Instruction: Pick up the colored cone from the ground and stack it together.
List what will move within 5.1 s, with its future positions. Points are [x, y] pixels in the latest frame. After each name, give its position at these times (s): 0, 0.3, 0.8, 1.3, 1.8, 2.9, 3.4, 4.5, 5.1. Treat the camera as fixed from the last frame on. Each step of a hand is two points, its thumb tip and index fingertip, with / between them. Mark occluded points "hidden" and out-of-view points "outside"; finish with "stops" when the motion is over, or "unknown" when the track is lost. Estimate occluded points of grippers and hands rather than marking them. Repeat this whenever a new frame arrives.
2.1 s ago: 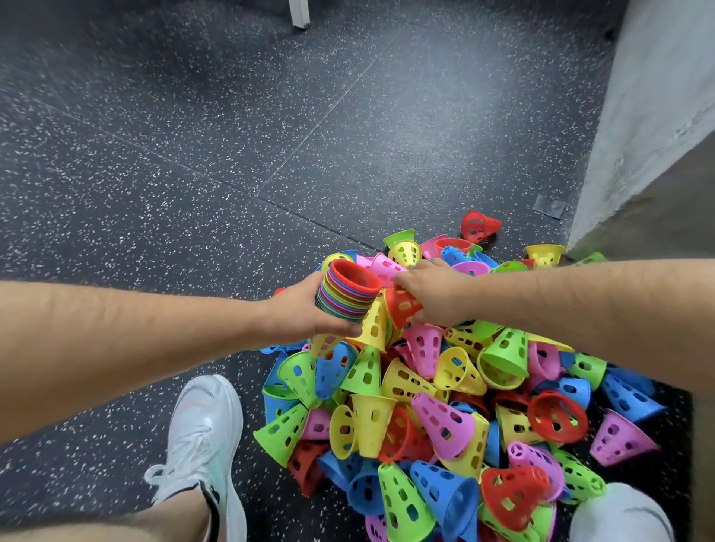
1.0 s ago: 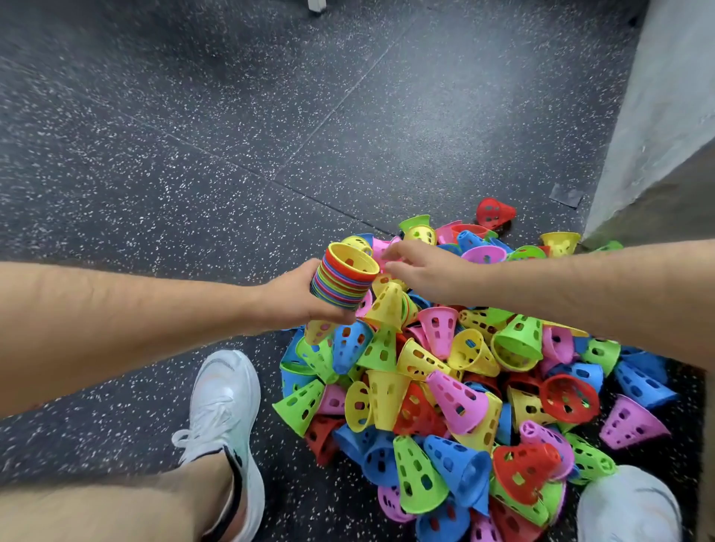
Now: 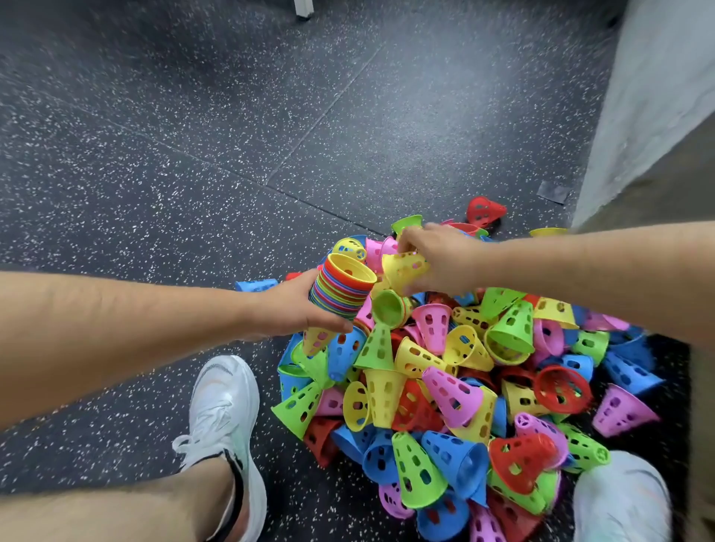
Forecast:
stack of nested multicolored cones: [338, 291] [362, 304] [374, 340] [401, 377] [385, 376] [394, 382] [396, 423] [400, 395] [451, 395]
red cone with yellow cone inside: [349, 273] [372, 285] hidden hidden hidden hidden hidden hidden hidden
yellow perforated cone: [403, 270] [414, 243] [384, 318] [415, 359] [398, 356] hidden hidden hidden hidden
pink perforated cone: [454, 397] [454, 397] [454, 397] [454, 397] [448, 401] [433, 336] [419, 407] [419, 377] hidden
blue perforated cone: [456, 462] [456, 462] [456, 462] [456, 462] [456, 462] [456, 462] [456, 462] [460, 342] [465, 366]
left hand: [344, 333]/[344, 296] [372, 351]/[367, 306] [387, 389]/[387, 345] [402, 428]/[404, 382] [392, 431]/[387, 377] [403, 442]/[394, 376] [387, 485]/[403, 420] [397, 451]/[400, 395] [446, 458]/[450, 394]
right hand: [401, 294]/[399, 249] [399, 257]/[410, 209] [396, 325]/[396, 302] [466, 440]/[442, 412] [456, 425]/[432, 376] [449, 312]/[440, 309] [482, 481]/[473, 471] [476, 360]/[466, 310] [514, 384]/[500, 356]

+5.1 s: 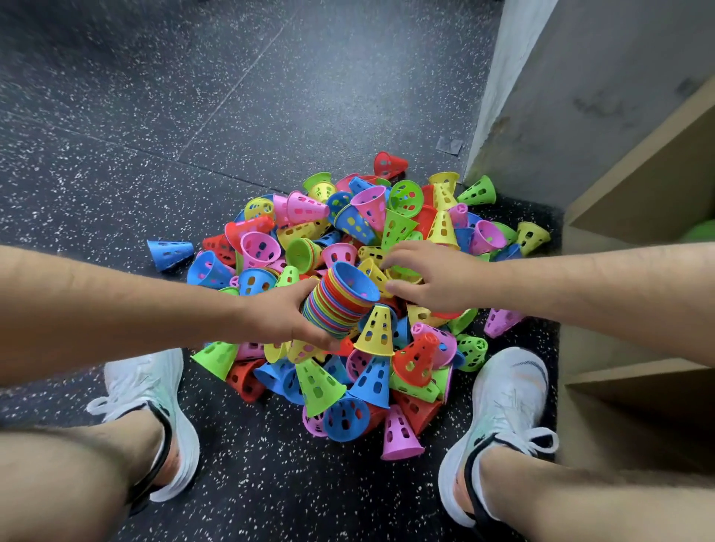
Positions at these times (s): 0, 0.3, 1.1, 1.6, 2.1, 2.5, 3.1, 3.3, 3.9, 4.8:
stack of nested multicolored cones: [337, 302] [348, 287] [323, 287] [334, 297] [366, 316] [351, 314] [332, 280] [333, 283] [339, 279] [322, 306]
blue perforated cone: [355, 283] [363, 269] [338, 266] hidden hidden hidden hidden hidden hidden hidden
green perforated cone: [403, 256] [403, 256] [380, 222] [350, 277] [385, 297] [368, 294] [345, 259] hidden hidden hidden
red perforated cone: [416, 360] [416, 360] [416, 360] [416, 360] [415, 361] [416, 326] [369, 246] [370, 247] [360, 251] [341, 282]
left hand: [333, 350]/[340, 303] [348, 333]/[350, 289] [322, 333]/[325, 291] [335, 344]/[338, 299] [360, 363]/[369, 326] [344, 362]/[353, 325] [332, 326]/[334, 285] [334, 331]/[337, 288] [339, 327]/[341, 284] [317, 356]/[326, 313]
right hand: [384, 281]/[380, 267] [417, 283]/[405, 264] [367, 231]/[383, 210] [371, 289]/[364, 267] [432, 363]/[411, 340] [431, 318]/[420, 303] [380, 258]/[380, 228] [363, 266]/[346, 211] [364, 275]/[374, 253] [374, 358]/[349, 321]

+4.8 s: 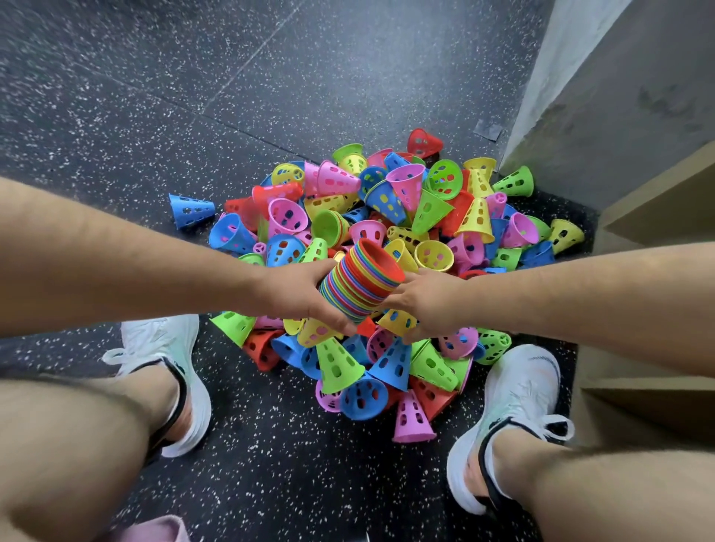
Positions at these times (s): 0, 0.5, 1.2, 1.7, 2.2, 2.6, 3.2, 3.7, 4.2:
stack of nested multicolored cones: [356, 284] [342, 283] [386, 258] [414, 273] [437, 288] [431, 288] [421, 297] [420, 304] [407, 298]
red perforated cone: [378, 260] [364, 260] [408, 235] hidden hidden hidden hidden hidden hidden
yellow perforated cone: [398, 321] [408, 322] [440, 201] [438, 241] [458, 264] [451, 268] hidden hidden hidden
red perforated cone: [488, 291] [488, 291] [488, 291] [488, 291] [481, 290] [513, 251] [442, 278] [442, 285] [427, 277]
pink perforated cone: [458, 341] [458, 341] [458, 341] [458, 341] [458, 341] [458, 341] [458, 341] [456, 336] [461, 294]
left hand: [349, 334]/[358, 291] [337, 334]/[343, 294] [381, 306]/[387, 265] [415, 325]/[424, 280] [429, 336]/[440, 298] [426, 338]/[432, 296] [414, 345]/[419, 304] [410, 351]/[417, 315] [399, 343]/[409, 310]
right hand: [399, 341]/[374, 302] [406, 348]/[404, 306] [444, 171]/[450, 169] [451, 245]/[438, 232] [481, 296]/[476, 288] [490, 253]/[509, 251] [478, 261]/[469, 271] [451, 333]/[493, 341] [472, 273]/[475, 289]

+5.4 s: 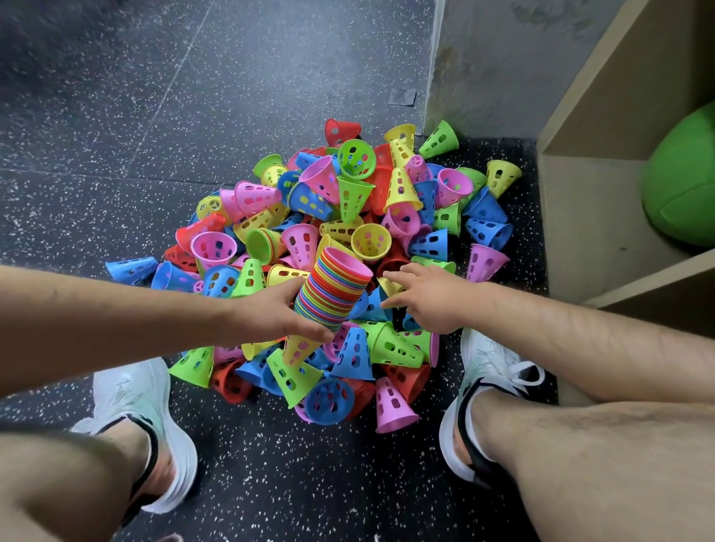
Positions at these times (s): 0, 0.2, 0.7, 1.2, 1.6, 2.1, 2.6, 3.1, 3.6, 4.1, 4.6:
stack of nested multicolored cones: [328, 292] [330, 291] [331, 290] [330, 288] [307, 267] [246, 251] [230, 225] [133, 189] [22, 293] [48, 289] [127, 334]
yellow perforated cone: [391, 288] [391, 288] [413, 264] [355, 227] [318, 232] [246, 210] [217, 179] hidden hidden hidden hidden
yellow perforated cone: [330, 245] [330, 245] [330, 245] [327, 247] [326, 248] [324, 249] [308, 168] [64, 129] outside [28, 259] hidden
blue perforated cone: [132, 270] [132, 270] [132, 270] [132, 270] [132, 270] [132, 270] [132, 270] [132, 270] [120, 276] [106, 212] [129, 299]
left hand: [331, 340]/[334, 298] [333, 339]/[336, 300] [333, 337]/[337, 299] [333, 333]/[336, 297] [312, 316]/[315, 277] [255, 297]/[258, 266] [238, 274]/[242, 242] [156, 241]/[152, 208] [63, 314]/[33, 305] [80, 325]/[53, 305] [146, 376]/[130, 341]
right hand: [413, 305]/[379, 300] [415, 304]/[386, 293] [428, 268]/[415, 259] [381, 217]/[379, 228] [356, 252]/[350, 239] [347, 265]/[320, 250] [327, 165]/[329, 166] [105, 138]/[115, 137] [120, 276]/[92, 271] [81, 210]/[91, 208] [101, 323]/[109, 309]

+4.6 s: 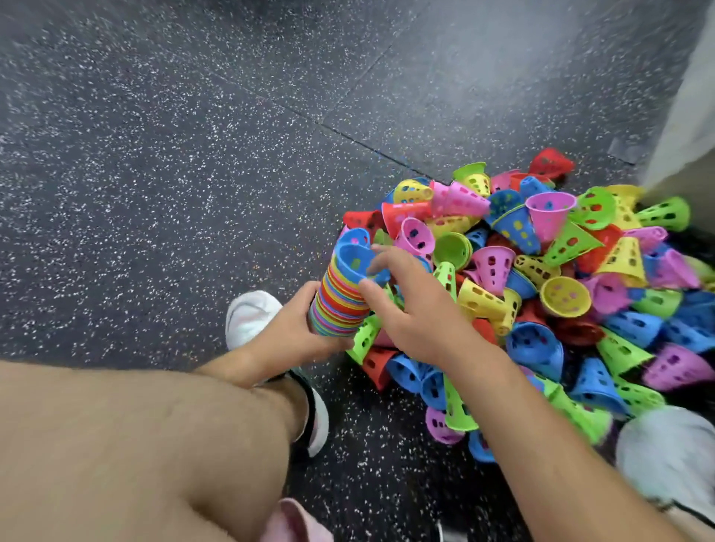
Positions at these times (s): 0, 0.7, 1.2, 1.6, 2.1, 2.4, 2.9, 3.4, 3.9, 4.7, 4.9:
stack of nested multicolored cones: [342, 294] [311, 314] [322, 320] [322, 321] [320, 315] [316, 312] [315, 313] [321, 312] stops
blue perforated cone: [359, 263] [321, 290] [337, 299] [335, 299] hidden hidden hidden hidden hidden hidden hidden
green perforated cone: [363, 341] [356, 334] [394, 300] [361, 292] [331, 293] [327, 291] [327, 290] [334, 289] hidden hidden hidden
green perforated cone: [372, 293] [372, 293] [372, 293] [372, 293] [372, 293] [372, 293] [359, 299] [373, 266] [338, 290] stops
left hand: [353, 343]/[335, 299] [308, 364]/[299, 320] [319, 361]/[316, 313] [320, 367]/[320, 318] [318, 362]/[313, 316] [318, 361]/[311, 315] [317, 360]/[311, 316] [321, 360]/[313, 323] [327, 360]/[321, 317] stops
right hand: [364, 286]/[368, 274] [349, 384]/[354, 358] [370, 312]/[401, 289] [351, 302]/[374, 270] [382, 300]/[369, 277] [373, 295]/[360, 264] [367, 311]/[358, 283] [388, 262]/[384, 249] [345, 305]/[344, 300] [390, 297]/[410, 258] [388, 302]/[416, 246]

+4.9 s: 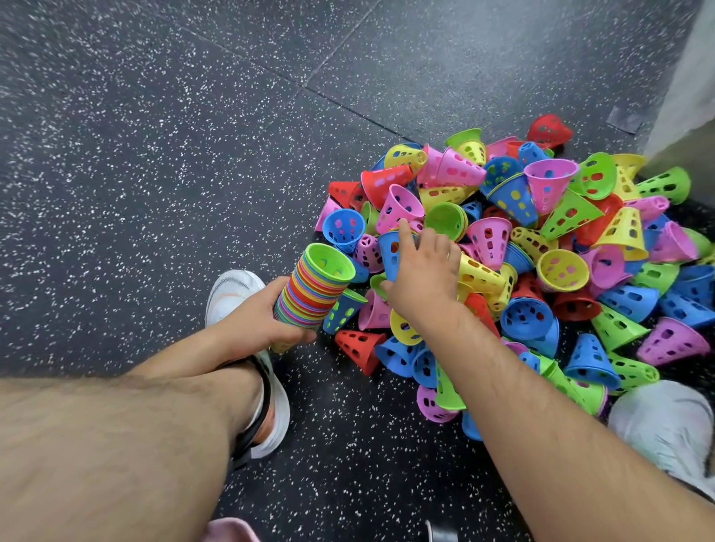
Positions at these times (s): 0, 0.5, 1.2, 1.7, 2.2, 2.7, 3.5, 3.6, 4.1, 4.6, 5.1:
stack of nested multicolored cones: [312, 289] [312, 291] [321, 301] [321, 302] [318, 295] [320, 300] [319, 297] stops
blue perforated cone: [392, 253] [372, 248] [350, 280] [349, 282] [341, 272] hidden hidden hidden hidden hidden hidden
pink perforated cone: [374, 311] [374, 311] [374, 311] [374, 313] [390, 252] [347, 274] [342, 271] [341, 271] [337, 262] hidden hidden
green perforated cone: [448, 389] [448, 389] [448, 389] [448, 389] [448, 389] [448, 389] [304, 412] [310, 403] [377, 323] [341, 278] [337, 273]
left hand: [313, 339]/[306, 295] [313, 340]/[307, 294] [314, 351]/[316, 306] [313, 354]/[315, 308] [313, 347]/[312, 303] [313, 350]/[315, 303] [307, 351]/[310, 309] [307, 350]/[311, 309] [314, 342]/[311, 301] stops
right hand: [378, 277]/[408, 216] [391, 237]/[396, 242] [386, 296]/[375, 287] [400, 328]/[379, 301] [414, 257]/[413, 261] [362, 300]/[361, 275] [326, 419]/[301, 394] [319, 411]/[312, 392] [404, 293]/[398, 282] [357, 288]/[354, 282] [365, 332]/[384, 341]

